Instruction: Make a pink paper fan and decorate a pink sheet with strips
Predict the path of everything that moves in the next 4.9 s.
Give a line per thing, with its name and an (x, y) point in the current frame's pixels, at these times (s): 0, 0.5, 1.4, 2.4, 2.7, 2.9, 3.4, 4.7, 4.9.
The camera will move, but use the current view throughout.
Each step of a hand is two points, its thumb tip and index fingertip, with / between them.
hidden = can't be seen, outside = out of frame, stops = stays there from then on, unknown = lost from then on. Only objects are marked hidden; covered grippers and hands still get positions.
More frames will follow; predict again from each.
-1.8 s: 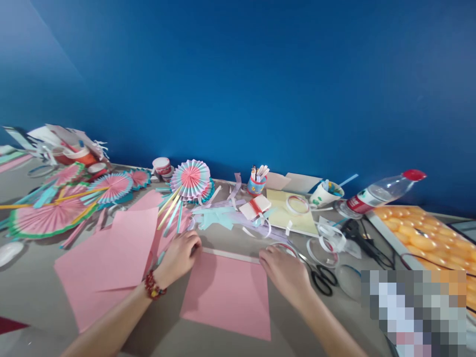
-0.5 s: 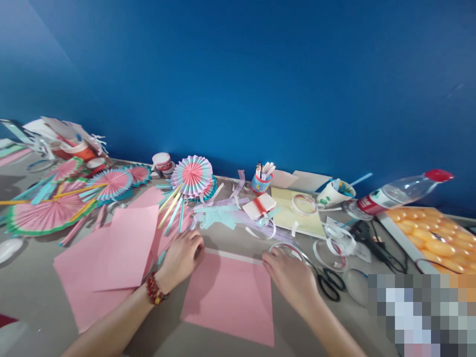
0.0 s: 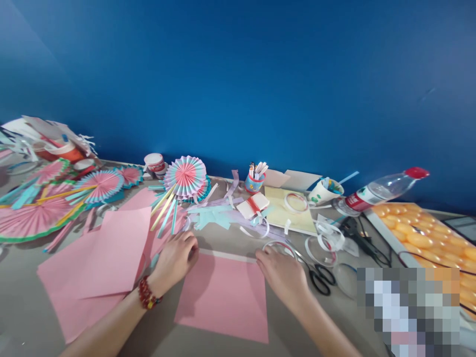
white double-sided tape roll: (280, 254) (279, 253) (279, 253) (281, 252) (282, 254) (283, 257) (284, 258) (307, 268) (306, 270)
left hand: (194, 248)/(194, 253) (194, 248)/(194, 253) (194, 248)/(195, 253) (243, 304)/(253, 273) (246, 307)/(256, 271) (250, 305)/(257, 273) (251, 308)/(250, 276) (254, 310)/(253, 278) (254, 312)/(261, 277)
right hand: (263, 259)/(263, 263) (266, 261)/(262, 263) (270, 263)/(262, 262) (265, 258)/(261, 259) (267, 262)/(263, 260) (273, 263)/(267, 261) (273, 265)/(268, 266) (295, 274)/(288, 269) (300, 282)/(291, 269)

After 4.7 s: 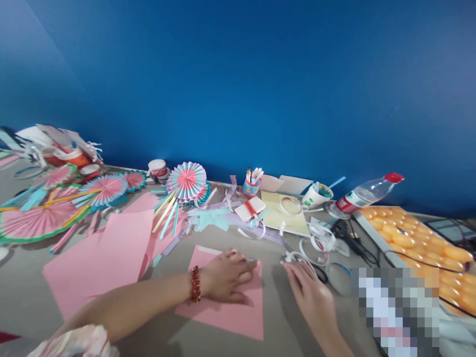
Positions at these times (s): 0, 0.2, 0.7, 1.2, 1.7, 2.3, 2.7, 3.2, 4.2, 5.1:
white double-sided tape roll: (300, 266) (299, 267) (280, 278) (266, 286) (275, 291) (286, 289) (289, 283) (287, 279) (292, 272) (288, 263)
left hand: (251, 306)/(250, 277) (252, 308)/(258, 276) (256, 276)/(255, 268) (249, 273)/(248, 278) (209, 260)/(203, 268) (192, 281)/(184, 292) (189, 274)/(186, 281) (192, 266)/(187, 274) (195, 258)/(191, 264) (203, 257)/(200, 262)
right hand: (289, 271)/(283, 267) (293, 278)/(285, 267) (277, 282)/(263, 275) (262, 285)/(254, 275) (280, 290)/(266, 271) (290, 298)/(286, 297) (295, 295)/(290, 291) (293, 291)/(287, 287) (294, 279)/(282, 267) (285, 266)/(276, 261)

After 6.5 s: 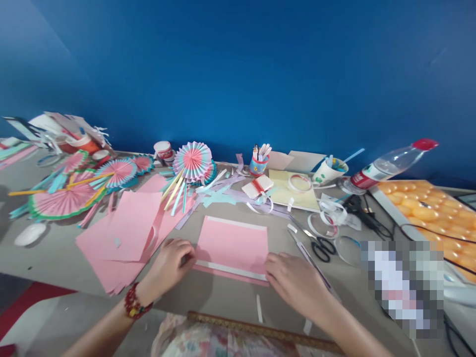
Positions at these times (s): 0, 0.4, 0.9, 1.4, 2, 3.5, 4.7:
left hand: (194, 256)/(192, 263) (193, 258)/(191, 264) (192, 259)/(191, 265) (192, 260)/(192, 264) (192, 260)/(192, 265) (193, 259)/(192, 265) (235, 291)/(250, 286)

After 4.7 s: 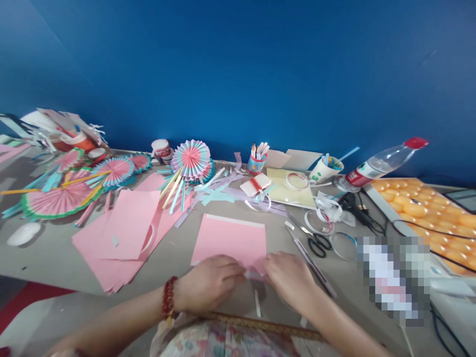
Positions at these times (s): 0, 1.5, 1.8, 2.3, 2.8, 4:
white double-sided tape roll: hidden (280, 322) (315, 323) (328, 243) (329, 231) (329, 231)
left hand: (234, 287)/(248, 282) (253, 326)/(268, 286) (255, 316)/(270, 282) (260, 319)/(273, 277) (221, 250)/(233, 234) (215, 259)/(216, 222)
right hand: (271, 271)/(269, 273) (281, 309)/(273, 292) (319, 310)/(322, 284) (329, 250)/(327, 234) (294, 243)/(289, 229) (239, 243)/(241, 217)

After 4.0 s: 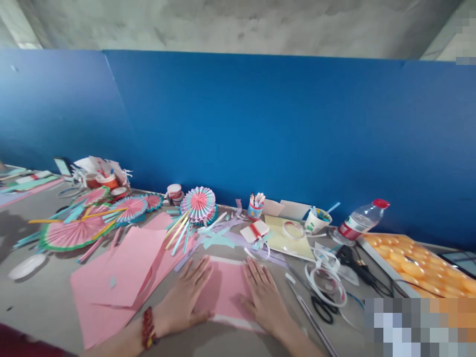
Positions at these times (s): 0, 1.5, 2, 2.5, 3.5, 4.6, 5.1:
pink paper sheet: (226, 292) (241, 303) (243, 307) (248, 327) (247, 311) (247, 308) (248, 313)
white tape backing strip: (226, 261) (237, 268) (239, 270) (244, 284) (244, 273) (256, 272) (256, 276)
left hand: (211, 312)/(216, 266) (222, 271)/(223, 268) (225, 277)/(229, 267) (231, 284)/(233, 268) (226, 271)/(226, 275) (224, 264)/(223, 269) (224, 269)/(223, 275)
right hand: (238, 295)/(240, 263) (238, 292)/(238, 266) (239, 288)/(239, 267) (241, 284)/(236, 270) (241, 272)/(238, 271) (233, 267)/(228, 267) (233, 269)/(228, 270)

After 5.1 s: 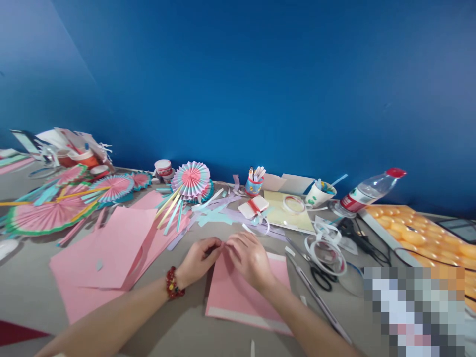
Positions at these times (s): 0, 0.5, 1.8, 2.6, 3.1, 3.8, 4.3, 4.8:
pink paper sheet: (248, 289) (249, 291) (249, 294) (250, 295) (249, 299) (252, 298) (246, 301) (252, 268)
white tape backing strip: (256, 252) (257, 253) (258, 255) (260, 256) (261, 259) (260, 257) (262, 262) (318, 223)
left hand: (222, 247)/(221, 253) (222, 248)/(221, 255) (220, 251)/(222, 256) (222, 250)/(222, 256) (222, 249)/(222, 257) (222, 250)/(222, 257) (223, 248)/(218, 256) (216, 234)/(212, 242)
right hand: (231, 247)/(226, 248) (232, 247)/(227, 250) (229, 249)/(227, 252) (230, 250)/(227, 252) (229, 250)/(227, 255) (231, 250)/(226, 253) (235, 245)/(233, 251) (358, 217)/(356, 217)

